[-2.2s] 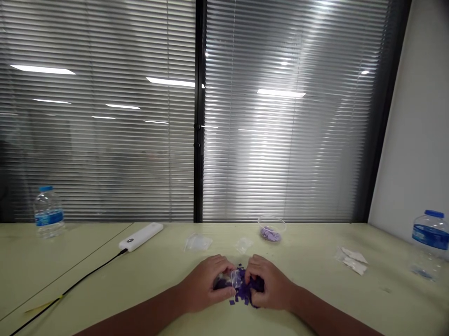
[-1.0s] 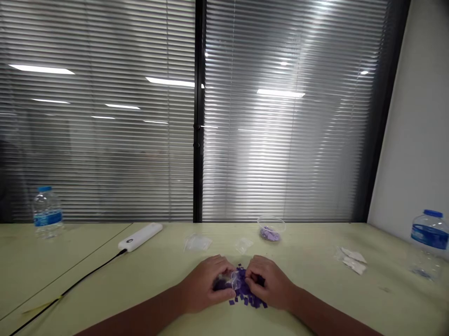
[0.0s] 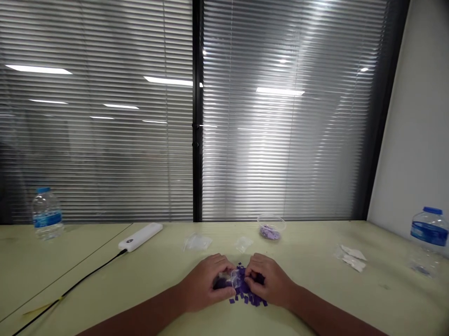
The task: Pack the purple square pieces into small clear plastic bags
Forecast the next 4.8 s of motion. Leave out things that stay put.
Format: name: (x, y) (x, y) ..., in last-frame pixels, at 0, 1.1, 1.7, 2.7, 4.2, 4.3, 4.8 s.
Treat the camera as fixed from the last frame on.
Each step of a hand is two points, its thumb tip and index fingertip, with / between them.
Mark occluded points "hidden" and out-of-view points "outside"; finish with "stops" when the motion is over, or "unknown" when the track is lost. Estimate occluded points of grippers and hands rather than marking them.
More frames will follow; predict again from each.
left hand: (237, 294)/(234, 278) (237, 293)/(235, 278) (237, 295)/(235, 278) (231, 280)/(233, 270) (233, 285)/(232, 272) stops
right hand: (249, 280)/(250, 283) (244, 276)/(250, 283) (251, 265)/(254, 276) (252, 278)/(244, 276) (250, 278)/(248, 279) stops

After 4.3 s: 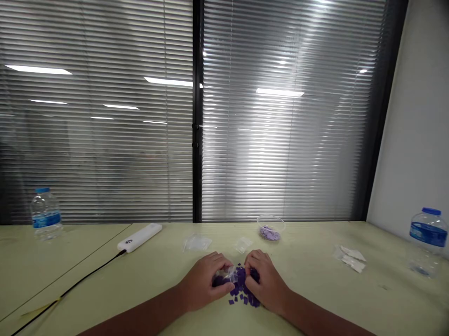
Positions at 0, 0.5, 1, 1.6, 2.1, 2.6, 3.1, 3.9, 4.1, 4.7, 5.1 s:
right hand: (251, 277)/(250, 278) (251, 279)/(249, 280) (251, 278)/(249, 280) (250, 279)/(250, 280) (249, 278)/(249, 280) (249, 280)/(251, 283) (248, 279)/(249, 284) (246, 277)/(246, 282) (245, 280)/(244, 284) (242, 283)/(241, 288) (241, 282)/(239, 286)

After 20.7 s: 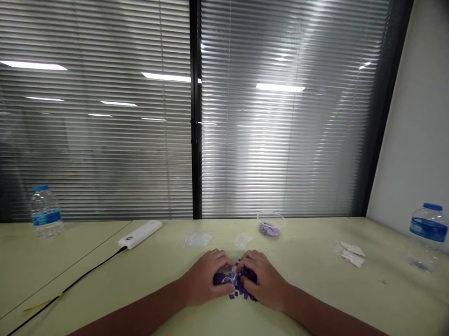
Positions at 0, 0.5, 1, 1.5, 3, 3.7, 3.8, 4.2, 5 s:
left hand: (234, 290)/(232, 274) (234, 290)/(233, 274) (230, 276)/(229, 266) (230, 273)/(229, 269) (233, 278)/(236, 264) (234, 280)/(235, 266) (235, 283)/(235, 269) (235, 287)/(238, 270) (233, 282)/(236, 266)
right hand: (246, 280)/(240, 276) (246, 280)/(239, 274) (251, 277)/(241, 272) (248, 285)/(236, 271) (249, 269)/(243, 269) (248, 260)/(247, 266) (248, 265)/(245, 270) (247, 263)/(244, 268) (248, 257)/(245, 260)

